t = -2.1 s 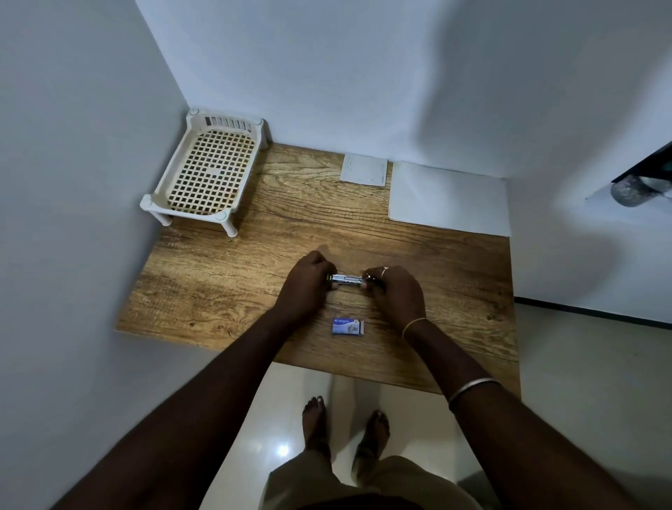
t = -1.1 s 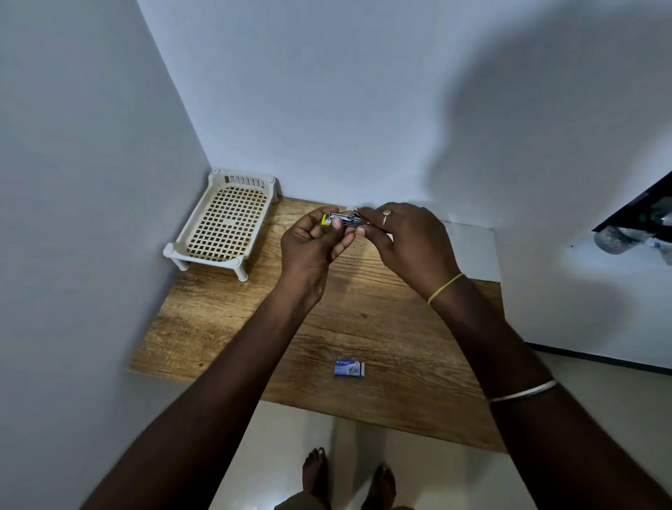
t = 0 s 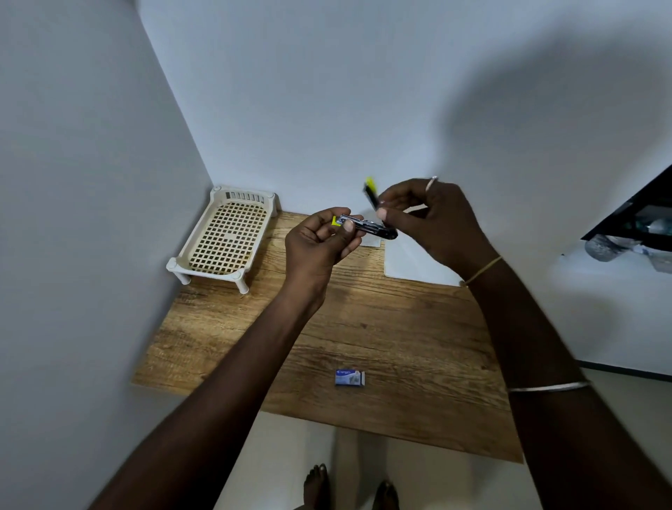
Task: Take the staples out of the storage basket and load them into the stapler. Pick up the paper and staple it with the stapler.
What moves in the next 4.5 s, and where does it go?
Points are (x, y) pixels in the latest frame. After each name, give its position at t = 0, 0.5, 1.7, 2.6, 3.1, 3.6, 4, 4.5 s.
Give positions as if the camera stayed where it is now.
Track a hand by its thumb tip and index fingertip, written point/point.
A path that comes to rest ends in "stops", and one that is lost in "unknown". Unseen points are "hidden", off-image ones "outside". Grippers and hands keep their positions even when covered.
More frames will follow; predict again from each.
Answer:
yellow and silver stapler: (366, 226) (369, 217) (370, 318) (370, 328) stops
small white square paper: (371, 241) (371, 241) (371, 241) (371, 241) (364, 223) (365, 245) (362, 262) (364, 265)
left hand: (350, 224)/(348, 214) (364, 228)/(344, 190) (363, 333)/(357, 303) (359, 308)/(343, 281) (355, 286)/(348, 237) (361, 310)/(352, 266) (340, 295)/(341, 276) (343, 287)/(339, 279)
right hand: (382, 212)/(383, 200) (373, 227)/(371, 201) (376, 327)/(373, 304) (376, 312)/(378, 292) (355, 269)/(364, 238) (353, 295)/(362, 267) (370, 286)/(372, 277) (372, 286)/(373, 288)

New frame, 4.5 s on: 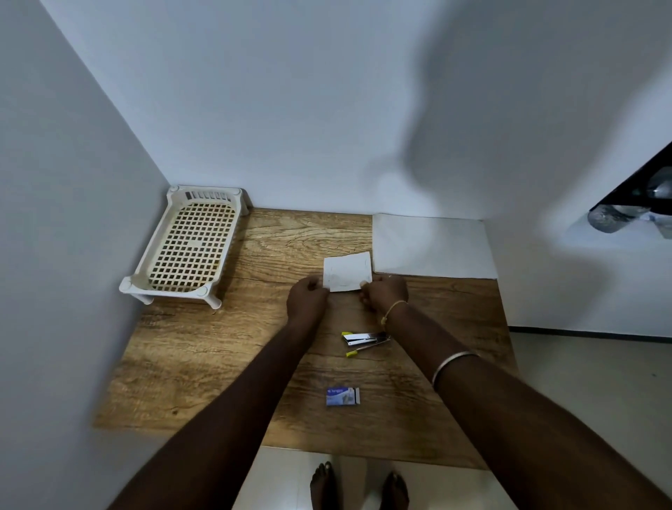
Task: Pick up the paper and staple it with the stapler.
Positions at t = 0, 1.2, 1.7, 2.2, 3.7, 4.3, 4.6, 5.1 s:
yellow and silver stapler: (364, 341) (360, 335) (365, 324) (355, 318) (350, 323) (353, 318) (353, 315) (357, 318)
small white square paper: (348, 271) (326, 279) (322, 275) (327, 280) (338, 291) stops
left hand: (328, 292)/(324, 283) (329, 290)/(323, 291) (327, 284)/(322, 286) (332, 290)/(327, 290) (351, 296)/(346, 297) (341, 295)/(342, 297) (337, 294)/(342, 297) (357, 295)/(347, 291)
right hand: (362, 287)/(362, 290) (356, 347)/(359, 331) (349, 328)/(357, 324) (357, 309)/(353, 307) (341, 309)/(344, 305) (347, 309)/(347, 310) stops

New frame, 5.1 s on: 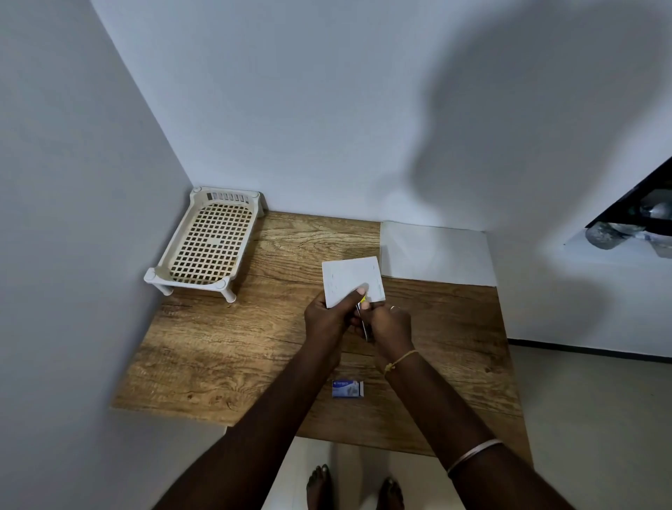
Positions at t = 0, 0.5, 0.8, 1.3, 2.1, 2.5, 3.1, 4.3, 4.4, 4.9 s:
yellow and silver stapler: (364, 314) (366, 315) (367, 315) (366, 314) (366, 301) (368, 299) (372, 329) (373, 348) stops
small white square paper: (353, 282) (354, 284) (355, 282) (356, 282) (355, 276) (353, 276) (339, 278) (348, 300) (349, 302) (350, 296)
left hand: (366, 292)/(355, 288) (366, 292)/(354, 284) (367, 294)/(352, 283) (367, 292)/(359, 287) (356, 289)/(353, 287) (353, 288)/(352, 284) (343, 289)/(338, 290) (349, 308)/(341, 309) (350, 309)/(342, 311) (350, 302)/(343, 303)
right hand: (356, 305)/(356, 303) (360, 307)/(360, 304) (364, 307)/(362, 307) (361, 306)/(360, 305) (356, 303)/(364, 305) (359, 301)/(366, 300) (363, 336)/(374, 331) (374, 361)/(372, 342) (373, 360)/(372, 341) (372, 305)/(379, 300)

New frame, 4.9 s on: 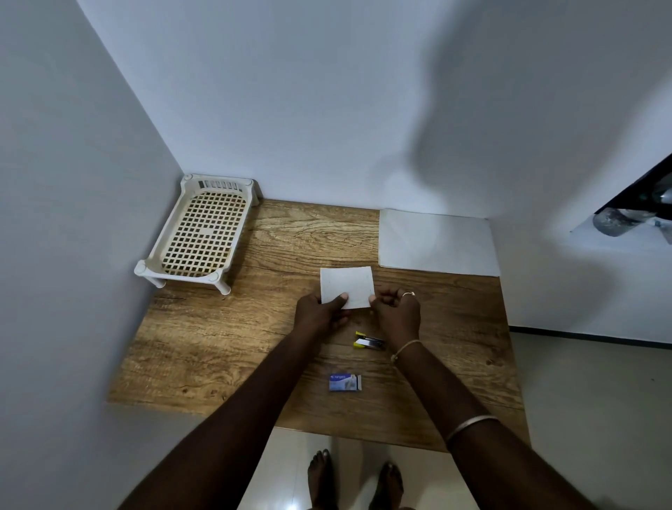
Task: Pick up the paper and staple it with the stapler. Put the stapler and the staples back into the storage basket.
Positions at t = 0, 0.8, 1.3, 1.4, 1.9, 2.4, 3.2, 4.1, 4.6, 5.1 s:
yellow and silver stapler: (371, 342) (371, 342) (371, 342) (371, 342) (371, 342) (371, 342) (371, 342) (371, 343) (374, 343) (381, 354)
small white square paper: (348, 287) (347, 287) (348, 285) (348, 285) (347, 253) (353, 228) (356, 218) stops
left hand: (347, 294)/(340, 295) (336, 299)/(318, 283) (337, 328)/(337, 304) (335, 327)/(335, 302) (338, 290)/(336, 273) (344, 261)/(343, 243) (345, 250)/(344, 231) (351, 377)/(342, 339) (348, 403)/(348, 369) (348, 382)/(349, 356)
right hand: (370, 297)/(377, 292) (366, 296)/(371, 294) (349, 319)/(354, 303) (348, 319)/(354, 304) (343, 286)/(353, 272) (349, 257)/(357, 243) (352, 246)/(361, 231) (372, 356)/(379, 335) (377, 352)/(377, 347) (369, 358)/(371, 357)

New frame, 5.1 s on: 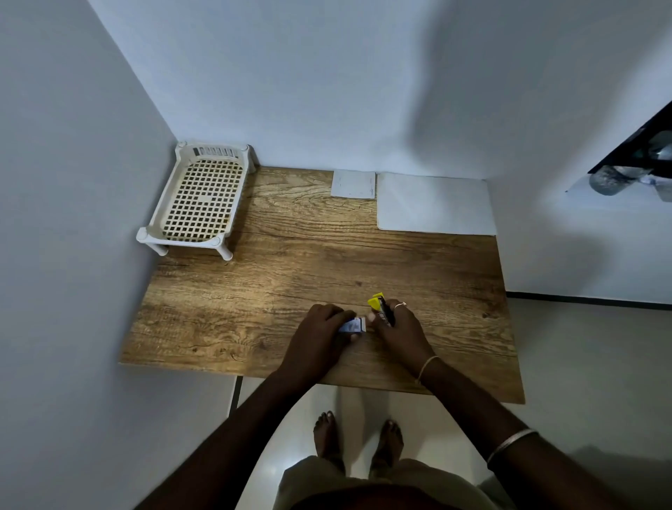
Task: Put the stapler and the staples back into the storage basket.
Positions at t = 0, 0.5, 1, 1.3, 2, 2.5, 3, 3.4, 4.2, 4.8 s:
yellow and silver stapler: (382, 310) (380, 306) (383, 304) (383, 304) (371, 305) (370, 294) (370, 282) (361, 274) (235, 201) (213, 164)
small blue staple box: (351, 325) (351, 314) (351, 315) (351, 317) (354, 321) (355, 302) (355, 288) (352, 292) (218, 210) (205, 170)
left hand: (351, 336)/(352, 312) (350, 323)/(351, 299) (348, 325)/(353, 301) (350, 326)/(355, 302) (355, 332)/(360, 309) (357, 314)/(364, 286) (360, 300)/(363, 274) (348, 300)/(356, 272) (223, 220)/(225, 200) (209, 181)/(212, 165)
right hand: (370, 314)/(372, 313) (366, 306)/(368, 313) (366, 310)/(368, 305) (365, 311)/(369, 304) (370, 301)/(360, 304) (366, 296)/(358, 289) (366, 285)/(353, 286) (357, 269)/(348, 266) (229, 211)/(226, 194) (225, 172)/(221, 171)

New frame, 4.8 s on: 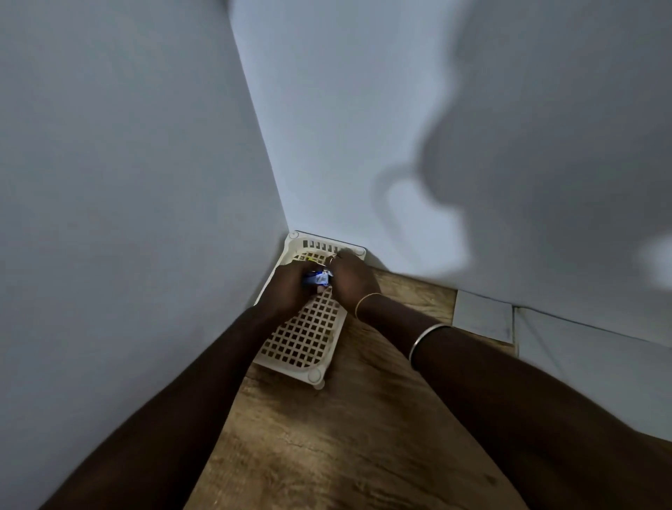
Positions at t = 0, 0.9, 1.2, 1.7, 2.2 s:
small blue staple box: (317, 278) (310, 309) (312, 324) (308, 323) (309, 328)
left hand: (318, 290)/(324, 271) (308, 315)/(319, 296) (309, 326)/(317, 308) (293, 330)/(310, 311) (314, 332)/(314, 307)
right hand: (336, 279)/(330, 275) (318, 309)/(321, 290) (318, 327)/(321, 312) (314, 331)/(320, 322) (346, 353)/(361, 330)

